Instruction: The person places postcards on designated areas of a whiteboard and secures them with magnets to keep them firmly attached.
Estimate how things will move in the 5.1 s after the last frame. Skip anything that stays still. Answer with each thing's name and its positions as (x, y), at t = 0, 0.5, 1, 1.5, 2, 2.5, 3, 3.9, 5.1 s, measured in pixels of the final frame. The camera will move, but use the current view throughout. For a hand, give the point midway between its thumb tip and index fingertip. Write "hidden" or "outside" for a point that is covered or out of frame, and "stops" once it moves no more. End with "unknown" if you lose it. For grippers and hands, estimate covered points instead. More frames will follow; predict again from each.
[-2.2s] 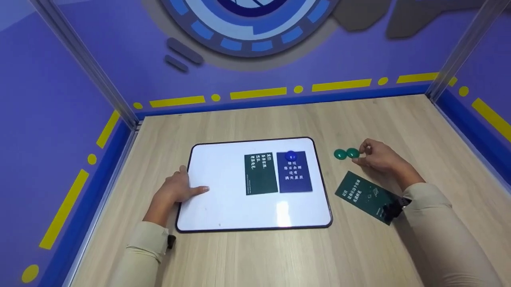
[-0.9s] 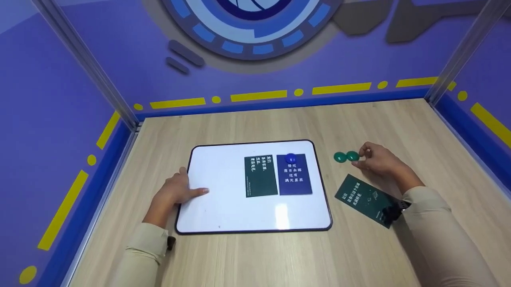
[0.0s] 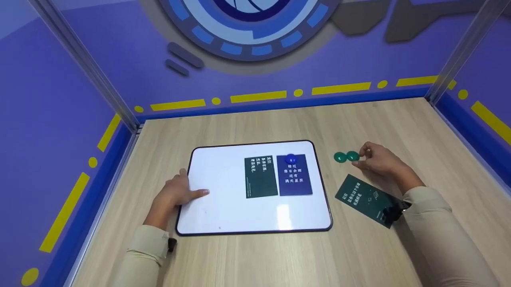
green round magnet: (353, 156) (353, 156) (353, 156) (353, 156) (353, 157) (354, 157) (356, 157) (358, 158) (318, 158)
right hand: (358, 163) (358, 163) (358, 163) (354, 159) (355, 161) (354, 161) (356, 162) (359, 162) (321, 161)

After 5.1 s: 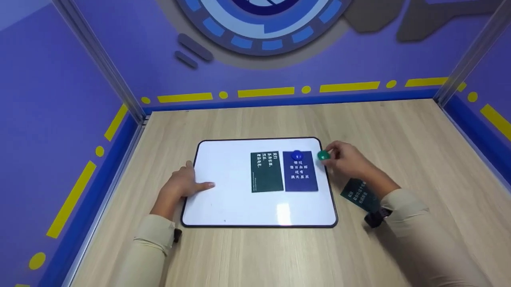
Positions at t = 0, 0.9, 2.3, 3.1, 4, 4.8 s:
green round magnet: (324, 155) (270, 158) stops
right hand: (327, 159) (273, 161) (270, 159) stops

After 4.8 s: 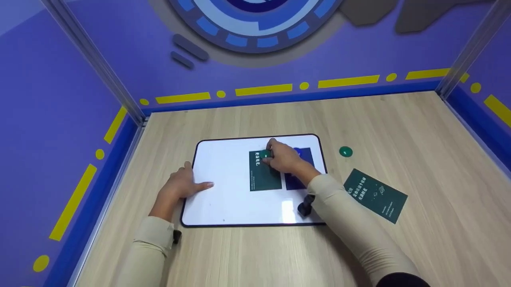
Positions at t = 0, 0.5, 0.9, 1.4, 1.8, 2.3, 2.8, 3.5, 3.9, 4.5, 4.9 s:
dark green postcard with planet drawing: (374, 195) (374, 195) (374, 195) (374, 195) (374, 195) (373, 195) (372, 194) (371, 190) (371, 189) (366, 195) (353, 187)
right hand: (267, 157) (278, 156) (334, 156) (375, 168) (366, 179) (364, 185) (363, 186) (362, 179) (363, 179) (365, 180) (360, 173)

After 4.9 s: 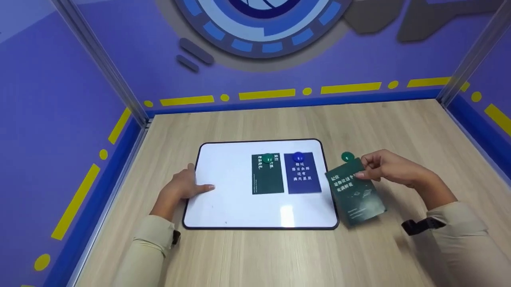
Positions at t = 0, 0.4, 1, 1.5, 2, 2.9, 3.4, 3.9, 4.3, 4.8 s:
dark green postcard with planet drawing: (355, 192) (311, 183) (251, 186) (235, 175) (231, 172) stops
right hand: (363, 178) (323, 177) (267, 181) (252, 171) (247, 163) (248, 159) (288, 151) (344, 151) (351, 153) (350, 156)

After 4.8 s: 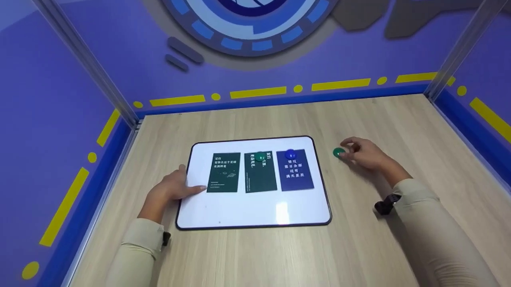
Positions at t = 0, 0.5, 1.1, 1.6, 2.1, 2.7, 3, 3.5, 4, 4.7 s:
green round magnet: (339, 152) (339, 152) (338, 152) (339, 151) (341, 151) (341, 151) (340, 150) (340, 151) (311, 148) (238, 158)
right hand: (342, 152) (342, 156) (340, 156) (341, 155) (343, 155) (343, 155) (343, 155) (343, 156) (313, 152) (241, 161)

